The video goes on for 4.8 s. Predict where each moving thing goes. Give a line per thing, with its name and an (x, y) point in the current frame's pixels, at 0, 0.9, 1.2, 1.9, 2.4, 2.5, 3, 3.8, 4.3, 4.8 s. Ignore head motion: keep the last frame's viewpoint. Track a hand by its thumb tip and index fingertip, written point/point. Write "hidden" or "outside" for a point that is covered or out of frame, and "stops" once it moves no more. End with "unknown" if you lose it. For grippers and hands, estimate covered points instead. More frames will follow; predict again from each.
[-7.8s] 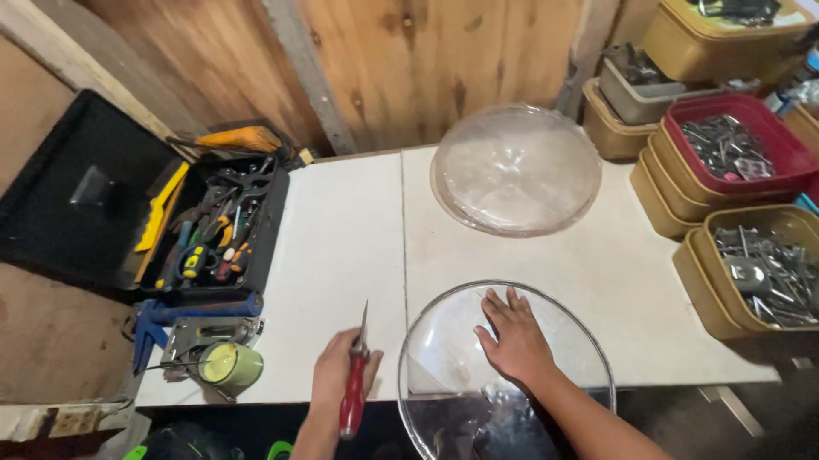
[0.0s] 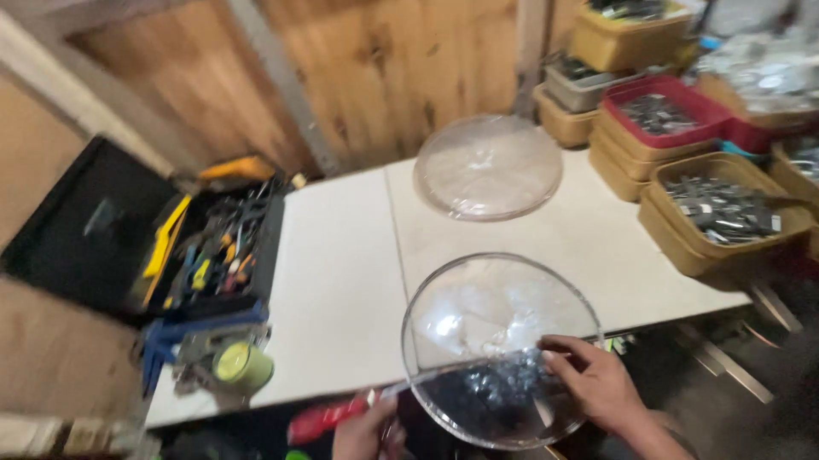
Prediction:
cracked clear round lid with silver rim: (503, 350) (501, 350) (504, 351) (505, 351) (512, 362) stops
red-handled screwdriver with locking pliers: (348, 411) (386, 411) (383, 386) (464, 310) (466, 318) (466, 320) (466, 326) (465, 319) (468, 310) (464, 298)
left hand: (396, 386)/(390, 401) (417, 387)/(424, 400) (406, 362)/(415, 377) (470, 297)/(461, 298) (463, 294)/(462, 298) (464, 295)/(462, 300) (466, 298)/(465, 302) (465, 292)/(466, 297) stops
right hand: (546, 358)/(540, 347) (554, 387)/(547, 373) (493, 315)/(494, 290) (483, 312)/(485, 283) (483, 326)/(479, 295) stops

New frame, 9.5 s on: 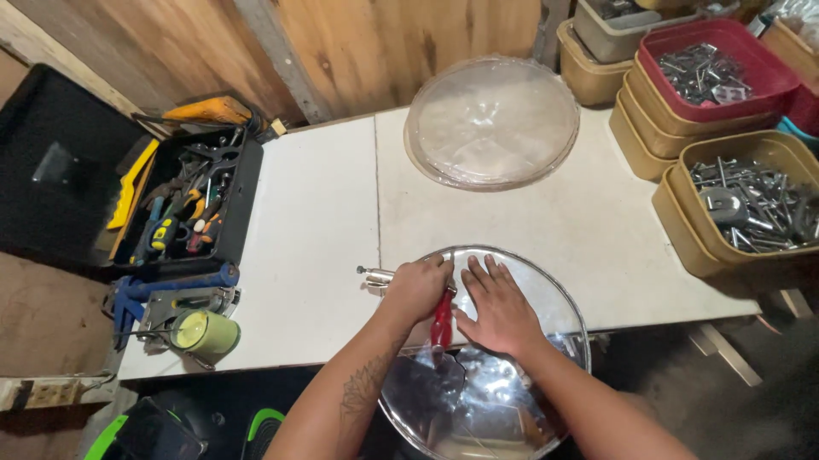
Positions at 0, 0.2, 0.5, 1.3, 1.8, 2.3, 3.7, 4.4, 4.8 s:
red-handled screwdriver with locking pliers: (444, 309) (446, 308) (448, 311) (451, 311) (452, 310) (452, 311) (443, 294) (448, 294) (442, 289)

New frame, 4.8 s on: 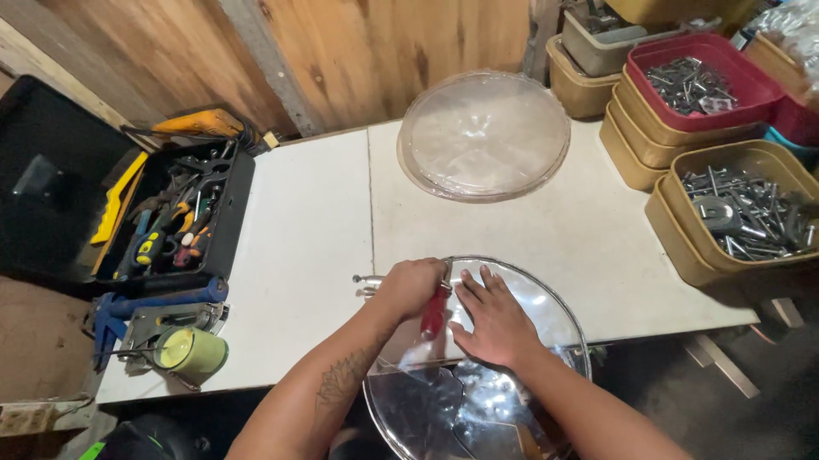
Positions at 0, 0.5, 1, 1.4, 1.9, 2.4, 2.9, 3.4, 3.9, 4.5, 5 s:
cracked clear round lid with silver rim: (477, 371) (477, 370) (478, 368) (476, 369) (478, 370) (476, 369) (477, 366) (477, 368) (479, 370) (478, 395) (468, 405)
red-handled screwdriver with locking pliers: (436, 303) (442, 312) (437, 299) (440, 310) (438, 299) (441, 315) (447, 313) (445, 301) (441, 317) (337, 386) (403, 369)
left hand: (436, 279)/(437, 286) (439, 281)/(443, 287) (438, 278)/(439, 285) (439, 283)/(443, 285) (440, 278)/(441, 284) (443, 283)/(445, 286) (446, 288)/(449, 288) (446, 283)/(449, 284) (443, 289)/(443, 289) (346, 366)/(352, 340) (400, 341)/(406, 333)
right hand: (452, 327)/(458, 287) (451, 326)/(457, 286) (453, 326)/(458, 286) (452, 326)/(457, 284) (452, 326)/(458, 284) (452, 327)/(458, 286) (454, 327)/(457, 284) (456, 328)/(458, 286) (452, 329)/(454, 287) (443, 352)/(434, 310) (436, 359)/(434, 316)

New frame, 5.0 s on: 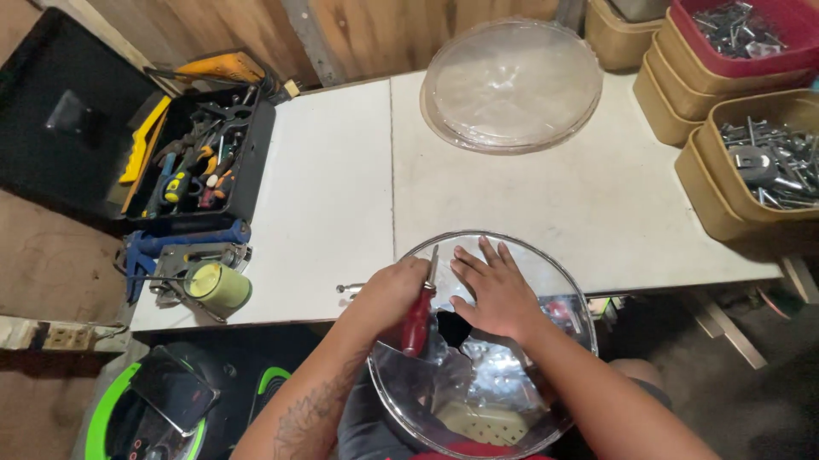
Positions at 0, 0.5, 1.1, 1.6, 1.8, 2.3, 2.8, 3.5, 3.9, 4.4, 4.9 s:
red-handled screwdriver with locking pliers: (421, 308) (435, 290) (437, 284) (435, 285) (432, 277) (434, 272) (431, 283) (438, 270) (439, 266) (445, 281) (440, 265)
left hand: (419, 282)/(425, 275) (434, 262)/(436, 263) (440, 256)/(440, 258) (444, 252)/(438, 258) (441, 247)/(437, 255) (444, 249)/(441, 254) (439, 253)/(434, 262) (444, 247)/(439, 256) (443, 250)/(440, 256) (449, 254)/(451, 261) (445, 247)/(445, 253)

